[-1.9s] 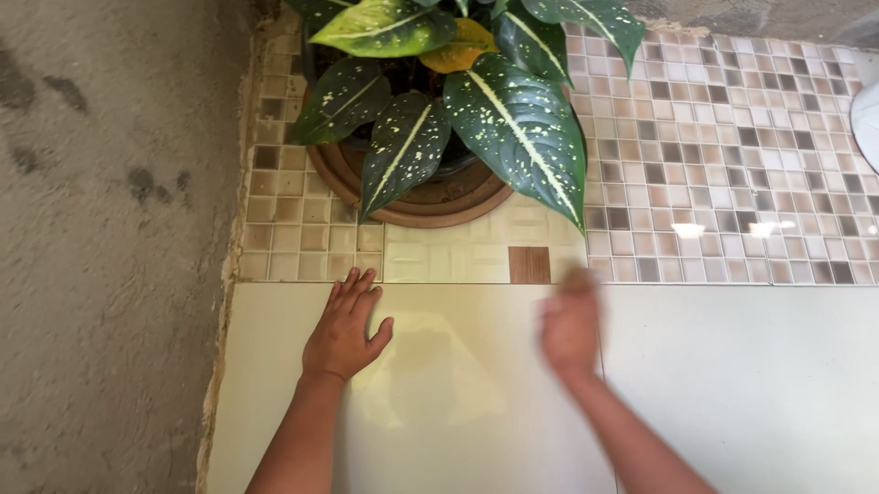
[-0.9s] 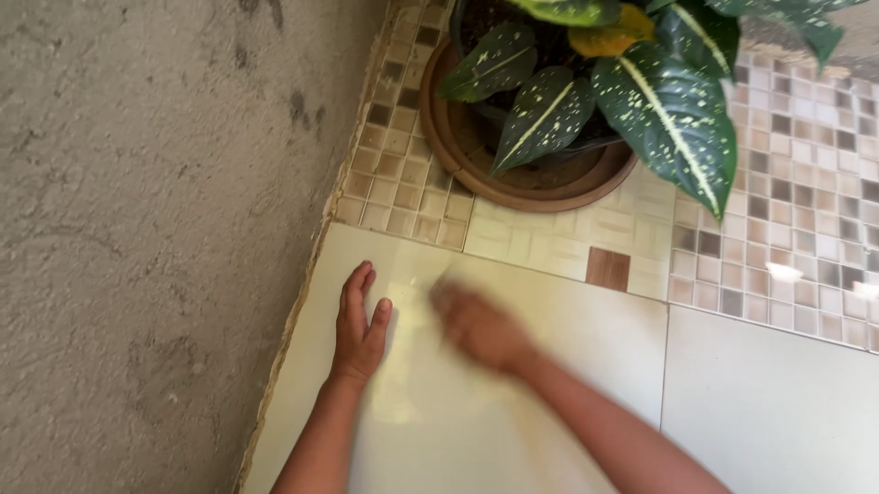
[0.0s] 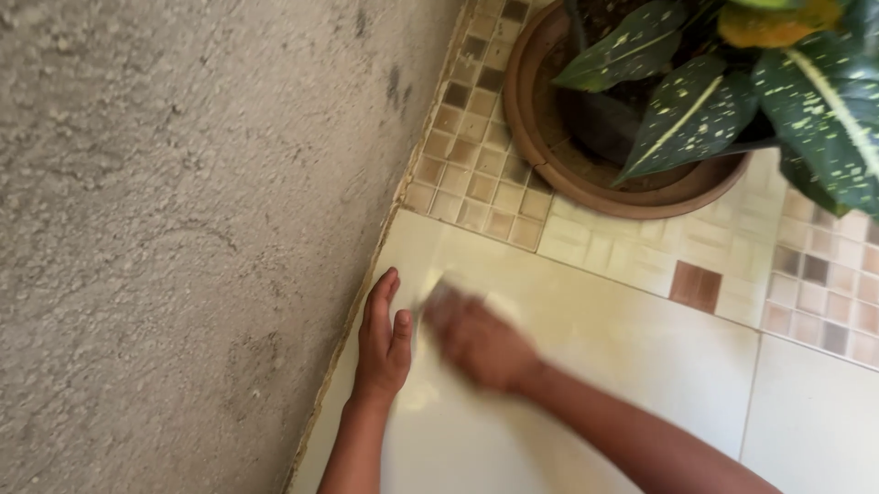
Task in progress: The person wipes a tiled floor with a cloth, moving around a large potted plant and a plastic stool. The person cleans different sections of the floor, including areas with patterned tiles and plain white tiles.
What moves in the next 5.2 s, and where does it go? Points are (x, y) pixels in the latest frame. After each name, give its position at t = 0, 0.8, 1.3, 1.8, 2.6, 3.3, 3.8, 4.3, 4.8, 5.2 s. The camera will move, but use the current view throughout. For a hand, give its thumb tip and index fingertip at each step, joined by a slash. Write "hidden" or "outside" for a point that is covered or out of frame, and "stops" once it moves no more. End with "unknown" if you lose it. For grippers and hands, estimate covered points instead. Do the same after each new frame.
crumpled grey-beige cloth: (444, 302) (412, 284) (375, 331) (440, 297) (527, 310) (507, 335) (499, 297) (523, 328) (494, 263) (467, 209)
left hand: (404, 313)/(391, 272) (432, 392)/(384, 343) (449, 398)/(403, 352) (444, 367)/(397, 322) (448, 358)/(429, 318) (459, 362)/(417, 308) (522, 341)/(521, 299) (538, 388)/(534, 326) (520, 298)/(506, 255) (485, 248)/(478, 208)
right hand: (446, 344)/(430, 307) (436, 342)/(409, 303) (408, 385)/(371, 338) (449, 372)/(432, 322) (524, 368)/(513, 331) (547, 336)/(555, 297) (557, 339)/(550, 310) (564, 341)/(569, 304) (566, 337)/(567, 306) (564, 347)/(554, 314)

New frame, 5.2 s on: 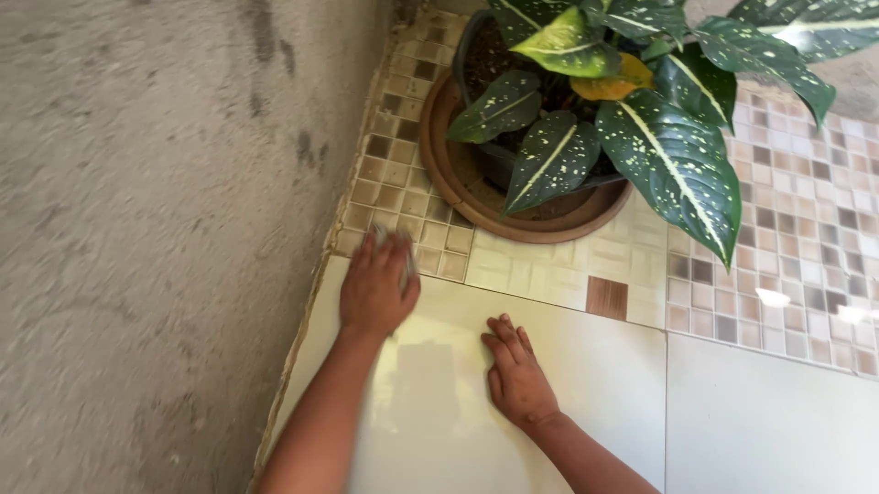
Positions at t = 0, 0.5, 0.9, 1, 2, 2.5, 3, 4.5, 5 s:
crumpled grey-beige cloth: (394, 247) (415, 273) (475, 279) (484, 303) (462, 271) (543, 372) (584, 389) (615, 267) (612, 263)
left hand: (413, 283)/(403, 246) (432, 308)/(434, 264) (485, 324)/(482, 273) (486, 345)/(492, 293) (483, 300)/(476, 257) (534, 428)/(568, 380) (575, 427)/(612, 394) (638, 319)/(644, 277) (638, 308)/(638, 264)
right hand: (498, 367)/(486, 337) (500, 355)/(494, 328) (505, 350)/(503, 324) (509, 348)/(508, 321) (586, 378)/(596, 360) (627, 430)/(646, 414) stops

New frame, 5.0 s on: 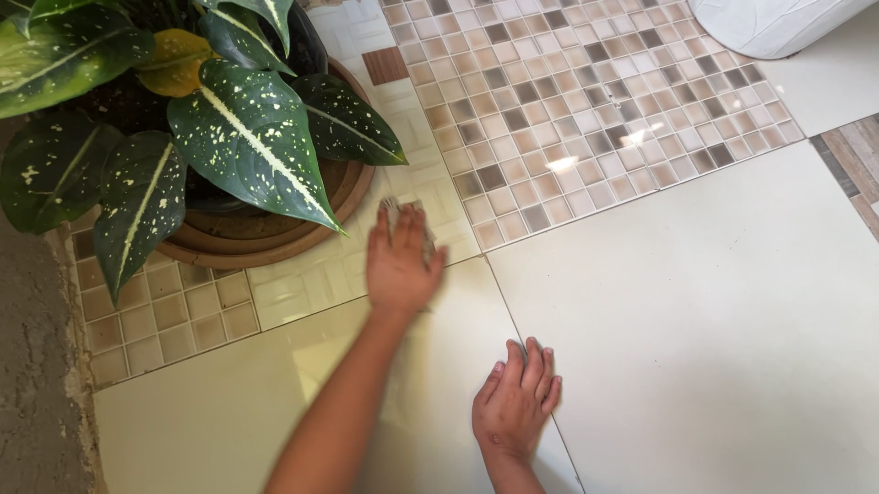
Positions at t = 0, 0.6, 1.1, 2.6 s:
crumpled grey-beige cloth: (408, 222) (399, 242) (409, 276) (466, 268)
left hand: (446, 256)/(424, 213) (433, 281)/(412, 235) (429, 316)/(423, 266) (491, 314)/(480, 263)

